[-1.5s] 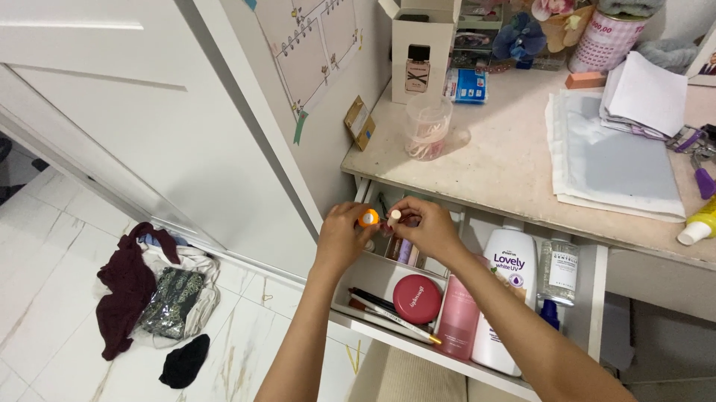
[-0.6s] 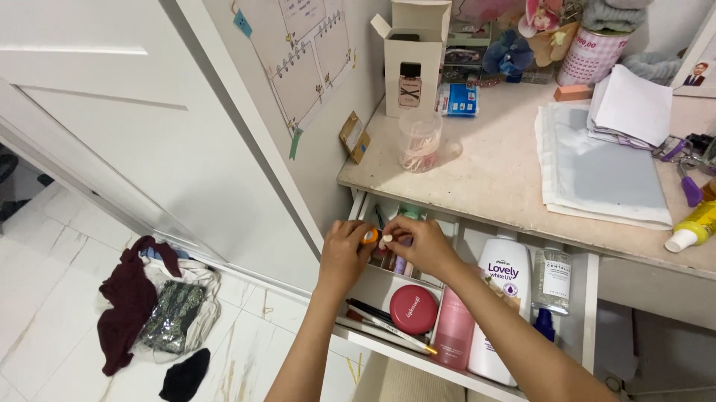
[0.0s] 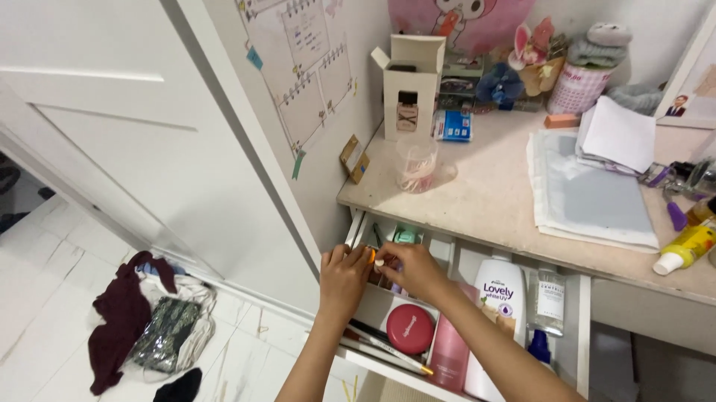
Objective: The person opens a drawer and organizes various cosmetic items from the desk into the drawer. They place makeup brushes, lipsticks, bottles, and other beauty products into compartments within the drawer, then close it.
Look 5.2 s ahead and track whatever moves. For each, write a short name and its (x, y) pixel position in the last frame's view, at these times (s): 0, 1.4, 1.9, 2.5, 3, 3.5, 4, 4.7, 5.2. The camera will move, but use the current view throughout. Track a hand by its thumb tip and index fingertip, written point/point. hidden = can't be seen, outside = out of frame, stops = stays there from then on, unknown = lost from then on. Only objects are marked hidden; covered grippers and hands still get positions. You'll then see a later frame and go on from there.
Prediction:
blue pack of cotton swabs: (453, 125) (453, 125) (453, 125) (461, 134) (486, 217) (480, 261) (463, 275) (427, 293) (383, 301)
left hand: (370, 262)/(371, 251) (364, 272)/(376, 254) (359, 251)/(367, 233) (440, 215)/(454, 204) (463, 234)/(454, 198) (471, 251)/(450, 205) (461, 266)/(447, 227) (429, 279)/(420, 261) (374, 287)/(367, 266)
right hand: (381, 273)/(378, 263) (377, 282)/(379, 271) (463, 164)/(460, 159) (455, 149)/(452, 131) (515, 236)/(498, 219) (514, 250)/(513, 210) (471, 275)/(467, 248) (438, 297)/(436, 268) (389, 300)/(396, 281)

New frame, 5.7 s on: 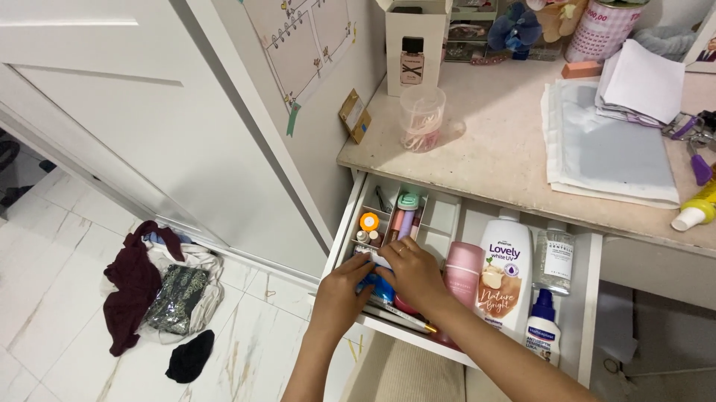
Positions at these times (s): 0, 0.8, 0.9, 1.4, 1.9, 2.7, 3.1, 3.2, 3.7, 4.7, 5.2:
blue pack of cotton swabs: (376, 281) (379, 279) (379, 279) (376, 281) (377, 282) (361, 274) stops
clear plastic cup of floss picks: (422, 119) (422, 119) (422, 119) (422, 119) (422, 119) (419, 119) (399, 92) (389, 88) (377, 84) stops
white desk drawer: (459, 279) (459, 279) (459, 279) (459, 279) (459, 279) (459, 279) (459, 279) (459, 279) (459, 279) (459, 279) (444, 267)
left hand: (368, 286)/(373, 261) (385, 303)/(386, 262) (385, 303)/(386, 262) (389, 306)/(386, 267) (393, 303)/(389, 270) (421, 326)/(423, 278) (421, 292)/(413, 259) (419, 293)/(414, 261) (415, 310)/(423, 272) (457, 391)/(480, 284) (460, 364)/(498, 284)
right hand: (376, 267)/(382, 257) (407, 327)/(403, 315) (406, 325)/(404, 315) (415, 326)/(412, 315) (407, 318)/(406, 303) (413, 141)/(439, 87) (386, 106)/(405, 65) (378, 101)/(398, 59) (372, 101)/(383, 57) (482, 400)/(476, 298) (504, 381)/(495, 296)

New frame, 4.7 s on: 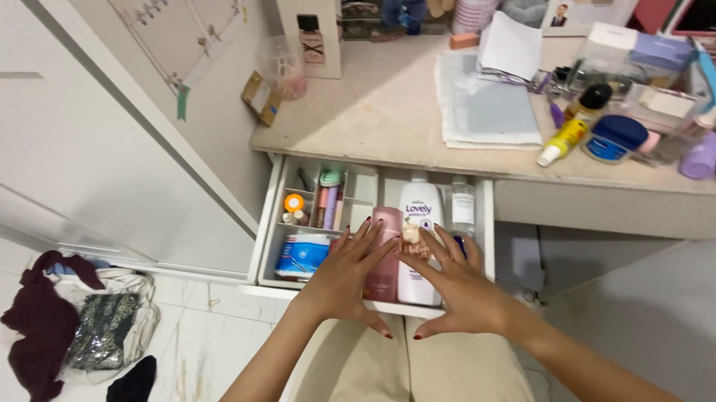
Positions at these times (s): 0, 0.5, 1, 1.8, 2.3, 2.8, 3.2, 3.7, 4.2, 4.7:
white desk drawer: (374, 238) (373, 235) (376, 206) (378, 194) (382, 189) (382, 182) (381, 191) (380, 195) (372, 228) (373, 230)
left hand: (389, 336)/(397, 238) (390, 313)/(408, 232) (392, 231)/(399, 150) (397, 200)/(395, 143) (400, 184)/(395, 141) (403, 199)/(398, 168) (367, 211)/(363, 208) (351, 211)/(343, 217) (341, 277)/(338, 276) (384, 289)/(386, 263)
right hand: (414, 339)/(398, 252) (430, 319)/(409, 244) (433, 233)/(427, 156) (433, 201)/(428, 157) (431, 183)/(428, 155) (433, 200)/(432, 181) (433, 223)/(430, 223) (440, 233)/(441, 233) (433, 301)/(428, 291) (431, 300)/(428, 288)

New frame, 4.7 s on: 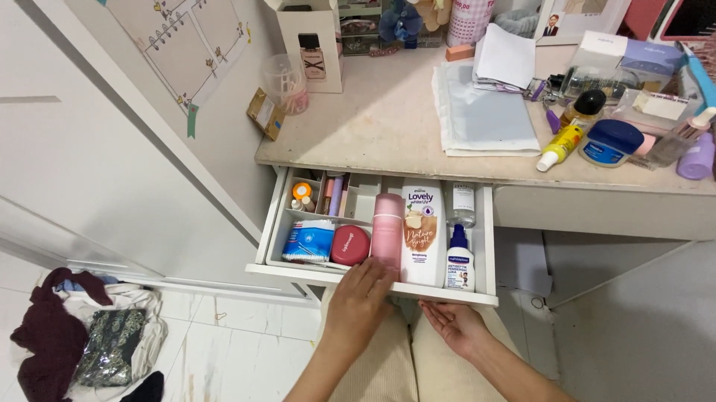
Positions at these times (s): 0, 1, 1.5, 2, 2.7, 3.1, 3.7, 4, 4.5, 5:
stack of folded white papers: (505, 59) (505, 59) (505, 59) (506, 52) (455, 84) (447, 111) (440, 122) (429, 210) (435, 234) (433, 215)
flat gray and white plastic pouch: (484, 111) (484, 111) (484, 111) (484, 111) (450, 118) (453, 124) (441, 136) (432, 232) (431, 253) (434, 246)
left hand: (388, 296)/(390, 270) (385, 292)/(381, 284) (423, 184)/(425, 175) (483, 157)/(471, 134) (457, 162)/(444, 144) (415, 127)/(409, 120) (404, 139)/(399, 123) (399, 189)/(361, 172) (407, 225)/(382, 201) (417, 201)/(390, 175)
right hand: (435, 306)/(432, 294) (412, 299)/(409, 283) (490, 97)/(511, 67) (497, 88)/(494, 73) (461, 105)/(453, 91) (454, 95)/(485, 86) (446, 117)/(472, 109) (439, 205)/(442, 182) (445, 230)/(449, 216) (447, 201)/(468, 177)

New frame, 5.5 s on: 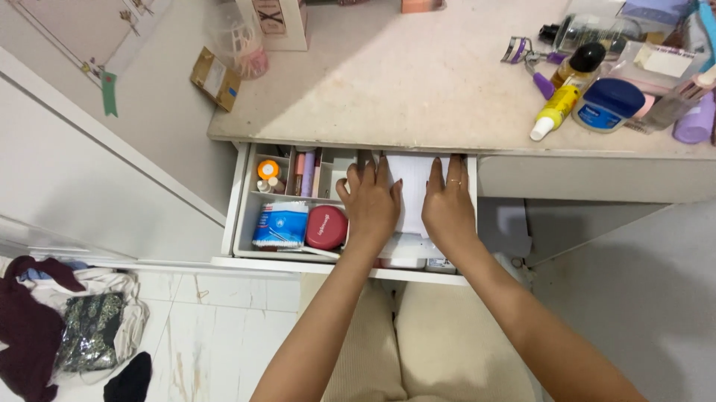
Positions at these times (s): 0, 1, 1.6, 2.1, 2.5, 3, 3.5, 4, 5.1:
stack of folded white papers: (412, 195) (427, 195) stops
flat gray and white plastic pouch: (409, 229) (420, 212) stops
peach rectangular lipstick: (422, 6) (422, 6) outside (420, 36) (366, 128) (307, 152) (294, 172) (292, 164) (275, 174)
left hand: (398, 182)/(383, 160) (413, 37)/outside (419, 11)/outside (415, 49)/(416, 30) (370, 106)/(358, 87) (310, 161)/(292, 143) (307, 198)/(293, 179) (296, 181)/(294, 176) (339, 295)/(330, 210)
right hand: (435, 182)/(439, 161) (467, 13)/outside (441, 6)/outside (431, 41)/(429, 27) (372, 153)/(368, 111) (309, 183)/(306, 134) (301, 190)/(299, 155) (315, 191)/(308, 166) (354, 308)/(330, 217)

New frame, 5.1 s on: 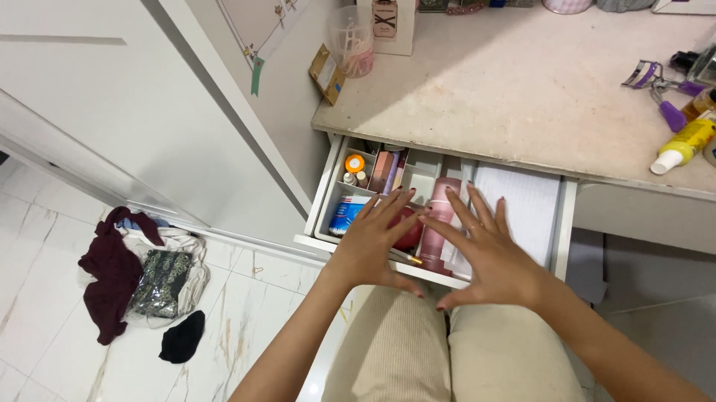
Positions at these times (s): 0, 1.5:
white desk drawer: (439, 220) (448, 175)
left hand: (422, 296)/(426, 212) (450, 166)/(458, 117)
right hand: (434, 312)/(424, 219) (492, 169)/(507, 131)

